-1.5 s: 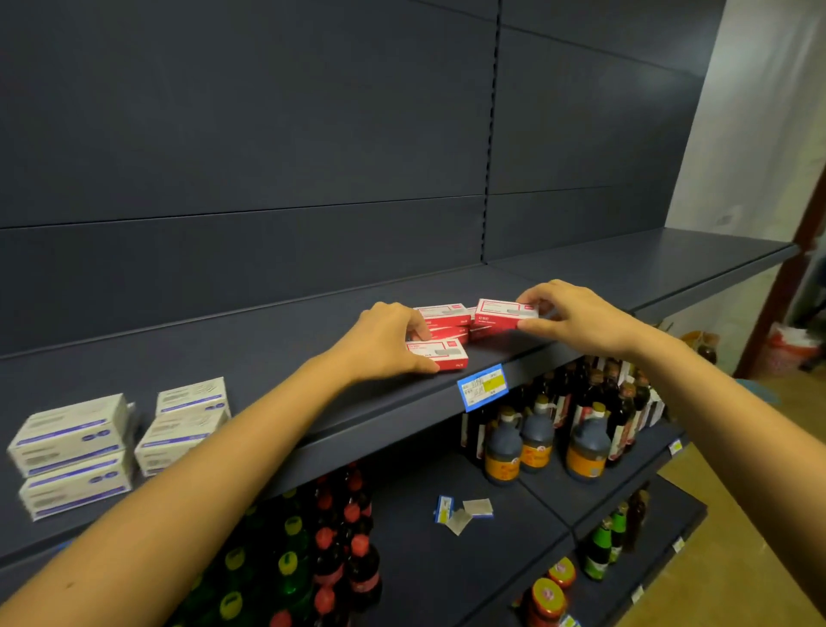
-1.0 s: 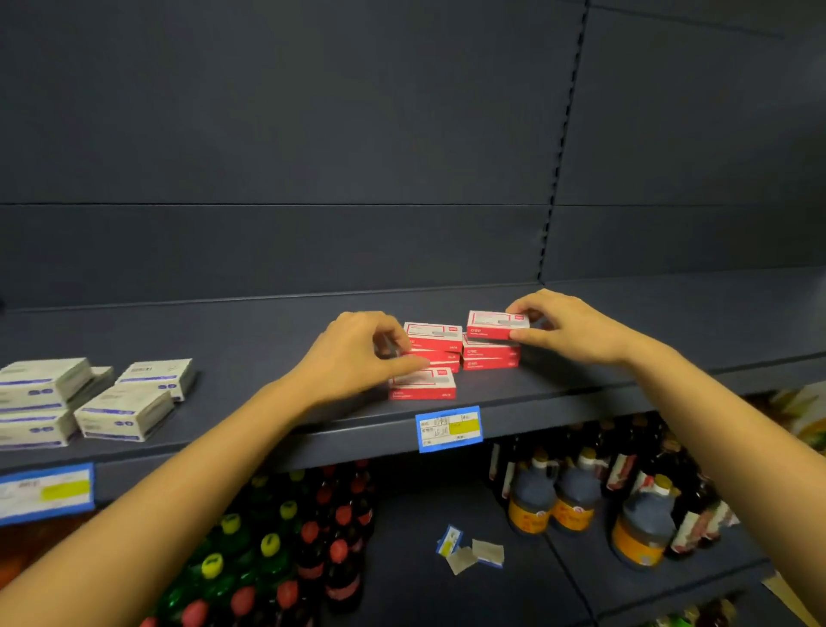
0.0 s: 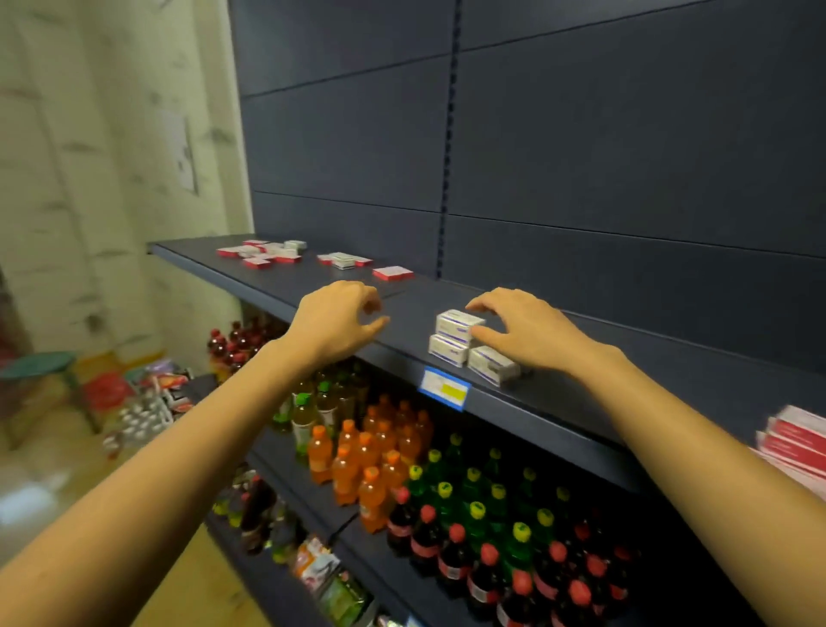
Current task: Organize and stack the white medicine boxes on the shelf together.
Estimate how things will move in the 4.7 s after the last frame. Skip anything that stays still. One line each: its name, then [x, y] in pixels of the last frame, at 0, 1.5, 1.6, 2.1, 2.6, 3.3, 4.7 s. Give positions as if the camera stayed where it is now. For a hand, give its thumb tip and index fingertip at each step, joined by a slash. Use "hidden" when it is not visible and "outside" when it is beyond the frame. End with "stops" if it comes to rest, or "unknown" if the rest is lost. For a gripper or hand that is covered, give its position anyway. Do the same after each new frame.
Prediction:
red and white medicine box: [392, 273] [379, 267] [381, 269] [390, 274] [410, 289] [444, 291] outside
red and white medicine box: [360, 260] hidden hidden [391, 268] [405, 275] [433, 264] [805, 472]
left hand: [392, 310]/[382, 300] [340, 248]/[343, 246] [345, 247]/[347, 246] [374, 262]/[383, 256] [388, 272]/[400, 268] [395, 261]/[412, 253] [752, 457]/[775, 423]
right hand: [468, 324]/[464, 302] [376, 279]/[396, 272] [377, 278]/[399, 271] [383, 275]/[403, 270] [394, 286]/[414, 282] [411, 286]/[434, 280] outside

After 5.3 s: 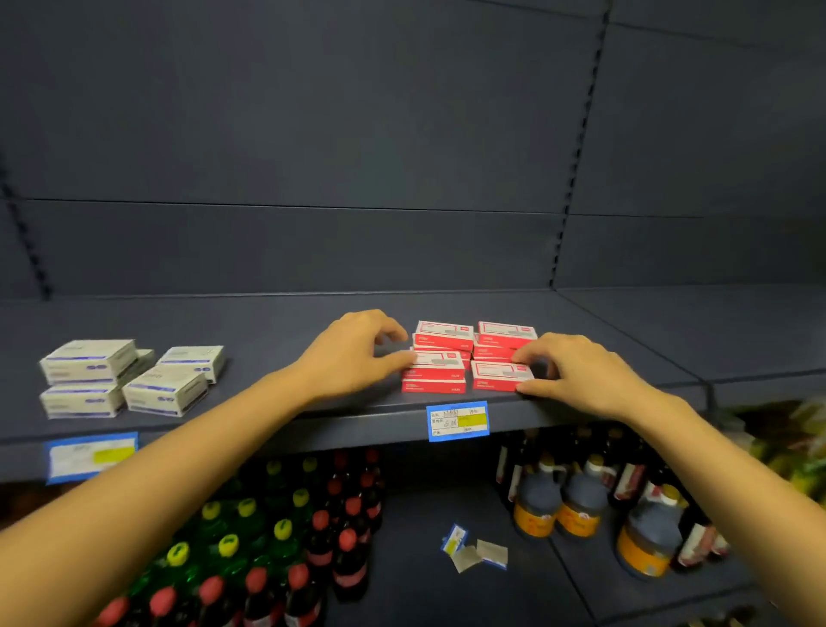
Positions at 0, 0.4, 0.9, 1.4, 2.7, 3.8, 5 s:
red and white medicine box: [502, 375] hidden hidden hidden hidden hidden [236, 403]
red and white medicine box: outside outside outside outside outside outside [151, 386]
left hand: [416, 350]/[408, 333] [186, 317]/[195, 313] outside outside outside outside outside/[30, 323]
right hand: [513, 378]/[509, 353] [319, 320]/[306, 299] outside outside outside outside [140, 406]/[185, 366]

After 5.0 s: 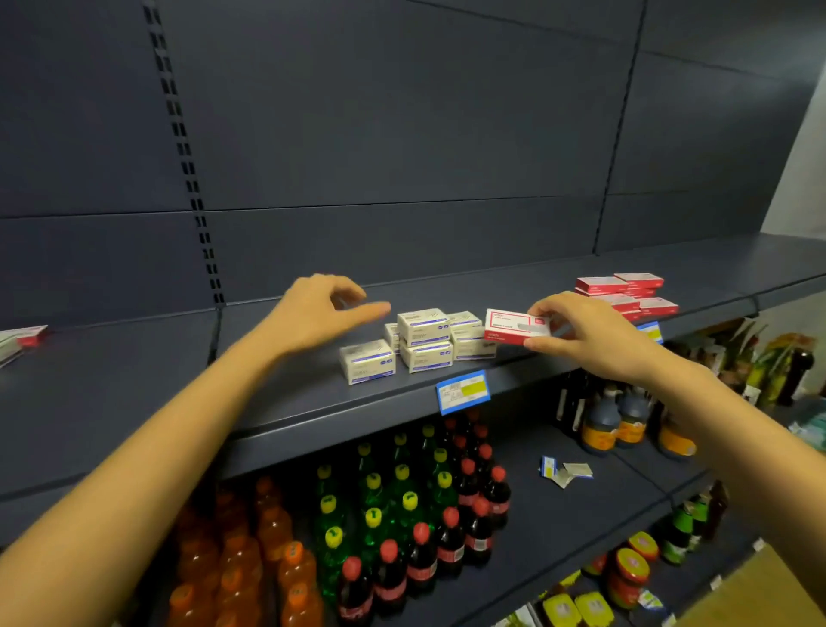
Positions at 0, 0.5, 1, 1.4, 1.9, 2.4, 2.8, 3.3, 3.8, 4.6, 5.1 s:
red and white medicine box: [516, 327] [615, 295] [626, 291] hidden hidden hidden hidden hidden hidden hidden [610, 294]
red and white medicine box: outside outside outside outside outside outside outside outside outside outside [325, 407]
red and white medicine box: outside outside outside outside outside outside outside outside outside outside [233, 373]
left hand: [386, 308]/[369, 304] [510, 260]/[494, 259] [555, 261]/[534, 262] [512, 274]/[486, 276] [283, 384]/[229, 386] outside outside outside outside outside [227, 397]/[238, 358]
right hand: [523, 339]/[526, 311] [618, 304]/[615, 283] [627, 295]/[613, 278] [565, 277]/[549, 265] [368, 329]/[337, 313] outside outside outside outside outside/[27, 372] [346, 422]/[376, 388]

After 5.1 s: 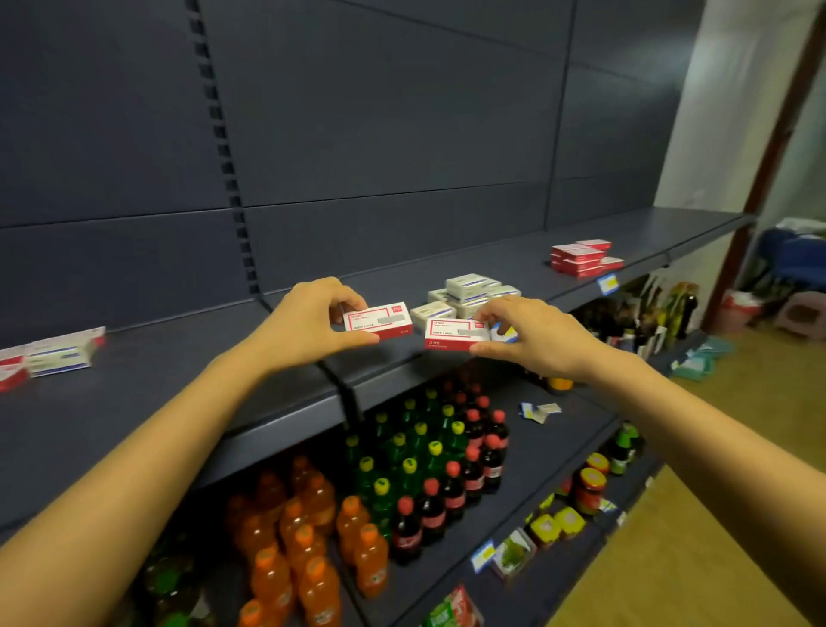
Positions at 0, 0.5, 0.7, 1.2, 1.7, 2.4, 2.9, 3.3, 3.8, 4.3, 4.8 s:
red and white medicine box: [457, 334] [613, 297] [635, 287] [648, 250] [623, 245] [612, 255] stops
red and white medicine box: [378, 321] [542, 288] [569, 273] [592, 241] [582, 246] stops
left hand: [380, 338]/[372, 312] [548, 298]/[533, 276] [574, 280]/[558, 260] [597, 245]/[581, 233] [586, 249]/[571, 242] [538, 230]/[521, 233] [458, 304]/[429, 314] [275, 421]/[214, 437] outside outside outside
right hand: [467, 344]/[474, 322] [620, 310]/[620, 291] [641, 296]/[642, 277] [652, 258]/[650, 246] [623, 250]/[615, 241] [568, 232]/[550, 223] [486, 285]/[455, 273] [321, 366]/[280, 350] [92, 423]/[63, 406] outside outside

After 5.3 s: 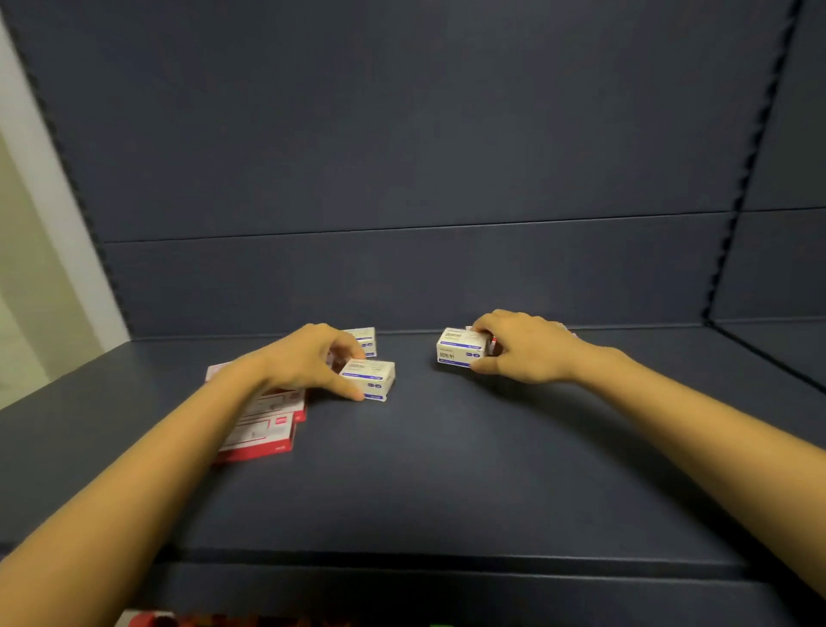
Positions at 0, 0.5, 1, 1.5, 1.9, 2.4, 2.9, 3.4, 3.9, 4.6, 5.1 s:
white and blue medicine box: [461, 346] [632, 355] outside outside outside outside outside stops
white and blue medicine box: [368, 379] [534, 343] outside outside outside outside stops
white and blue medicine box: [560, 348] [560, 348] [560, 348] [560, 348] [560, 348] [560, 348] [560, 348] [560, 348] [560, 348] [555, 346] [530, 322]
left hand: [364, 396]/[365, 372] [541, 365]/[523, 332] outside outside outside outside outside outside outside/[726, 567] [470, 405]/[446, 395] [361, 328]/[351, 320]
right hand: [467, 359]/[469, 333] [640, 364]/[641, 335] outside outside outside outside outside outside [798, 464]/[721, 411] [568, 360]/[569, 326] [527, 332]/[536, 308]

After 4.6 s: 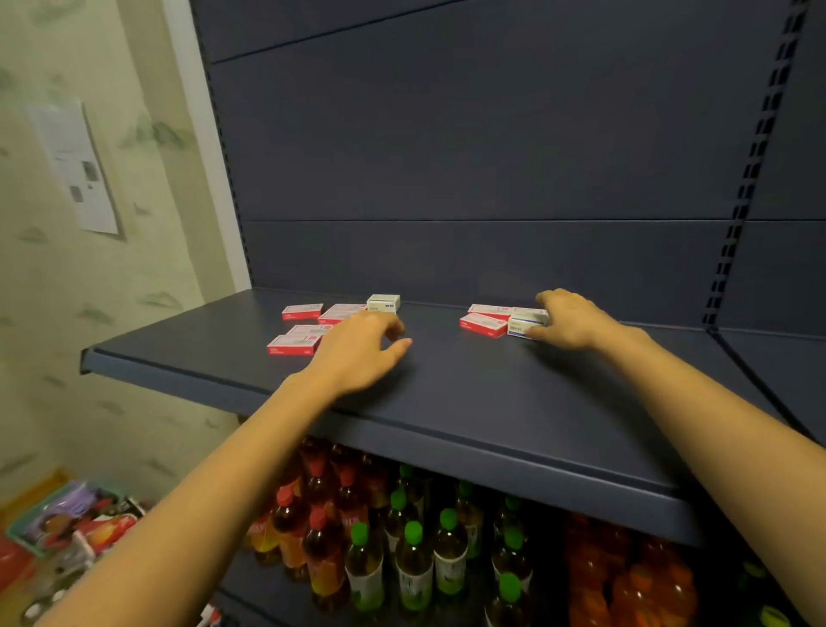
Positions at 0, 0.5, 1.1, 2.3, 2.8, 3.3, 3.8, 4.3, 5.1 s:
white and blue medicine box: [528, 323] [517, 304] [481, 309] outside outside outside outside hidden hidden
white and blue medicine box: [383, 304] [383, 304] [384, 300] outside outside outside stops
left hand: [409, 334]/[403, 330] [375, 287]/[373, 283] [378, 307]/[382, 292] outside outside outside [693, 338]/[656, 323] [497, 366]/[473, 348] [445, 303]/[443, 296]
right hand: [522, 330]/[538, 307] [502, 308]/[520, 291] [462, 312]/[482, 294] outside outside outside outside [580, 376]/[567, 342] [491, 331]/[511, 318]

